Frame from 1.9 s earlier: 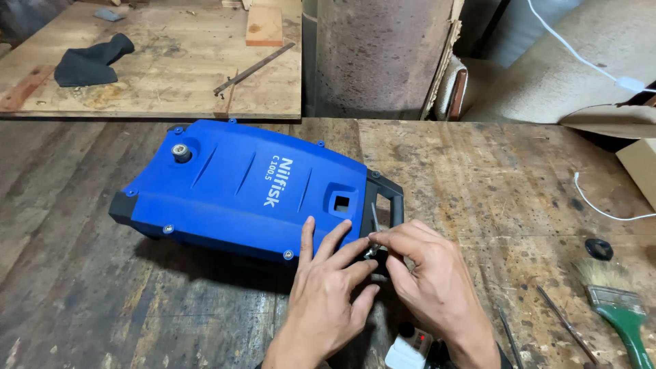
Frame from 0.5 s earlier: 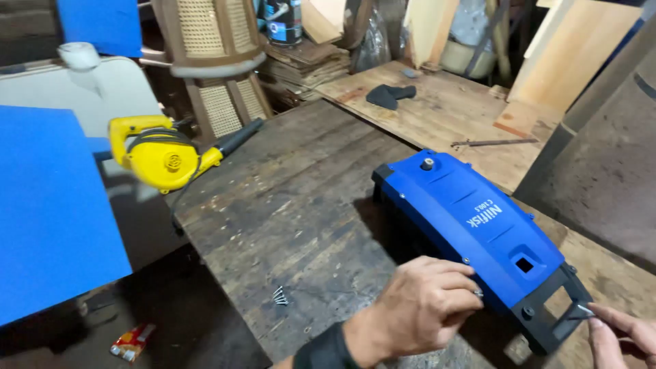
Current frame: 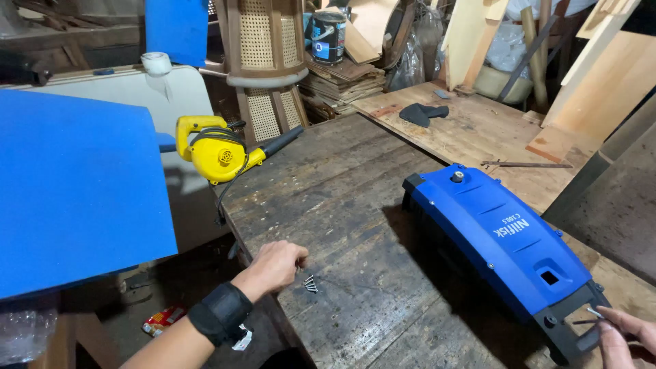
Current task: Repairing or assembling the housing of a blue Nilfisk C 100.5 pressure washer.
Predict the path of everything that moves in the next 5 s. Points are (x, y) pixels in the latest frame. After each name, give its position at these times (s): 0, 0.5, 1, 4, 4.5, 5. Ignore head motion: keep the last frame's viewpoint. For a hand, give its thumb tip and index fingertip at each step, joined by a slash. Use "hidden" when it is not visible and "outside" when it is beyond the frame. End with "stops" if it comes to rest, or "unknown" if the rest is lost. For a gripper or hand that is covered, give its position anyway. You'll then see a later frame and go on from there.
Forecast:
blue Nilfisk pressure washer: (495, 241) (495, 241) (495, 241) (468, 225) (468, 224) (463, 221)
left hand: (292, 267)/(302, 263) (297, 269)/(305, 266) (300, 268)/(309, 266) (418, 222)/(444, 200) (414, 210)/(420, 193) (398, 207)/(412, 195)

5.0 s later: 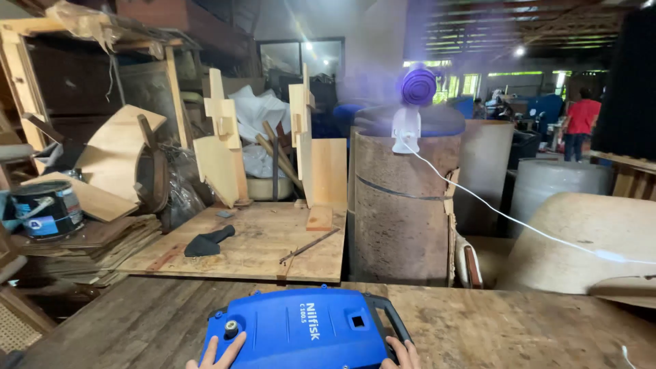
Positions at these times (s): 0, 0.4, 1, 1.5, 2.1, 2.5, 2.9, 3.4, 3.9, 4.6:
blue Nilfisk pressure washer: (297, 331) (303, 347) (302, 357) (304, 368) outside stops
left hand: (233, 363)/(241, 339) outside/(241, 350) outside/(239, 360) outside/(324, 362) outside outside outside outside outside outside
right hand: (384, 362)/(388, 364) outside outside outside outside outside outside outside outside outside

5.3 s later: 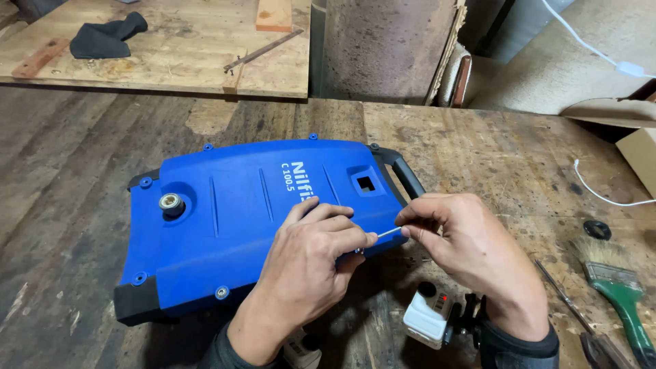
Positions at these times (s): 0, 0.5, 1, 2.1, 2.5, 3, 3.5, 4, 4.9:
silver hex key: (387, 233) (387, 231) (375, 219) (360, 241) (360, 242) (361, 246) (353, 237) (353, 245) (375, 269)
left hand: (356, 259)/(372, 241) (356, 265)/(370, 240) (358, 263)/(365, 238) (356, 262)/(361, 213) (357, 260)/(357, 217) (353, 264)/(353, 217) (339, 263)/(342, 220) (313, 271)/(343, 242) (344, 278)/(365, 270)
right hand: (404, 234)/(400, 217) (400, 231)/(399, 204) (383, 214)/(394, 197) (365, 213)/(390, 194) (368, 214)/(391, 196) (361, 235)/(389, 199) (360, 241)/(392, 200) (359, 244)/(390, 202) (364, 247)/(389, 203)

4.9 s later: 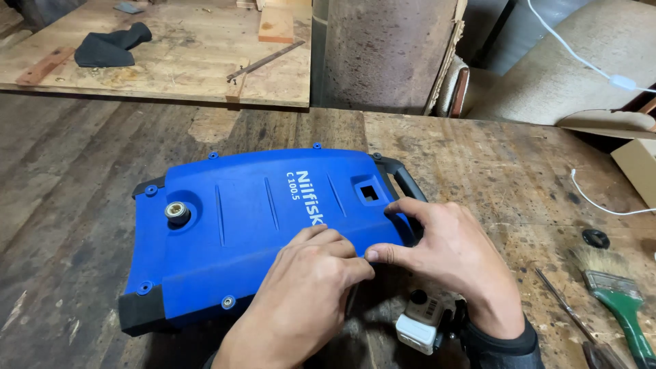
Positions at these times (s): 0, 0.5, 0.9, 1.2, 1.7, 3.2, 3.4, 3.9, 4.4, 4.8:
silver hex key: (380, 274) (392, 287) (390, 264) (396, 234) (364, 223) (384, 237) (381, 239) (388, 250) (379, 252) (383, 255)
left hand: (349, 284)/(369, 276) (371, 276)/(382, 265) (369, 268)/(376, 262) (373, 256)/(379, 245) (355, 260)/(374, 243) (347, 264)/(368, 253) (356, 265)/(369, 257) (371, 261)/(384, 235) (374, 255)/(380, 236) (372, 253)/(371, 245)
right hand: (368, 254)/(391, 210) (402, 291)/(390, 220) (398, 287)/(386, 214) (384, 249)/(386, 207) (378, 236)/(391, 203) (396, 243)/(387, 225) (396, 241)/(391, 227) (384, 260)/(366, 245) (377, 265)/(361, 248) (389, 262)/(373, 245)

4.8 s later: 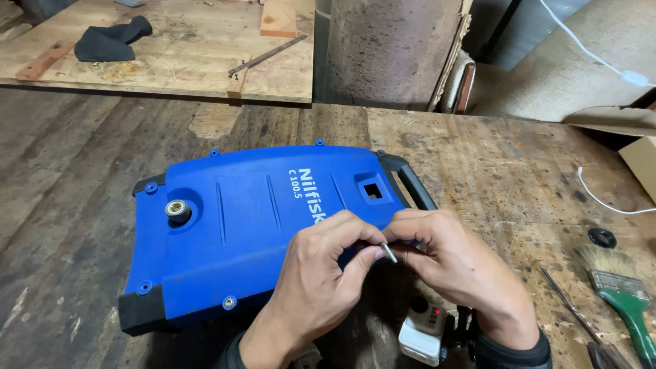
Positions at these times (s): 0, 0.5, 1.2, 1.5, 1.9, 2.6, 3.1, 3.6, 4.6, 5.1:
silver hex key: (388, 252) (389, 237) (394, 226) (385, 222) (371, 227) (379, 248) (384, 229) (384, 224) (381, 249) (387, 234)
right hand: (394, 259)/(378, 242) (394, 264)/(385, 231) (387, 235)/(405, 222) (388, 232)/(397, 220) (385, 235)/(379, 226) (377, 261)/(381, 240) (398, 236)/(401, 224) (383, 236)/(382, 208) (390, 259)/(383, 242) (406, 244)/(404, 225)

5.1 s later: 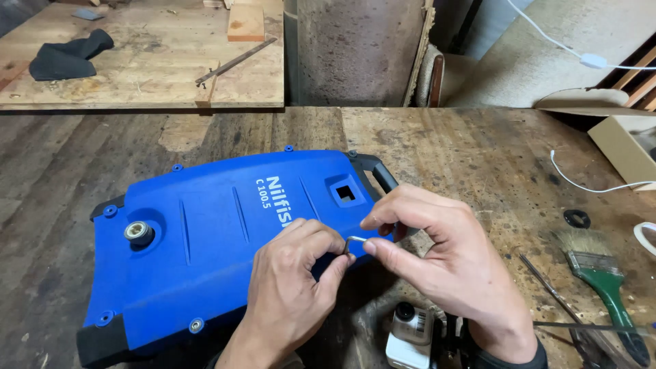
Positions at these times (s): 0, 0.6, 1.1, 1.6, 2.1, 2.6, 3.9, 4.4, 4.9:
silver hex key: (353, 240) (345, 231) (340, 259) (353, 243) (346, 235) hidden (350, 233) (349, 252) (352, 250)
right hand: (370, 249)/(368, 229) (350, 243)/(353, 222) (350, 274)/(344, 255) (367, 259)/(365, 241) (363, 235)/(354, 222) (351, 271)/(340, 247) (364, 232)/(363, 220) (344, 266)/(343, 244) (368, 270)/(365, 252)

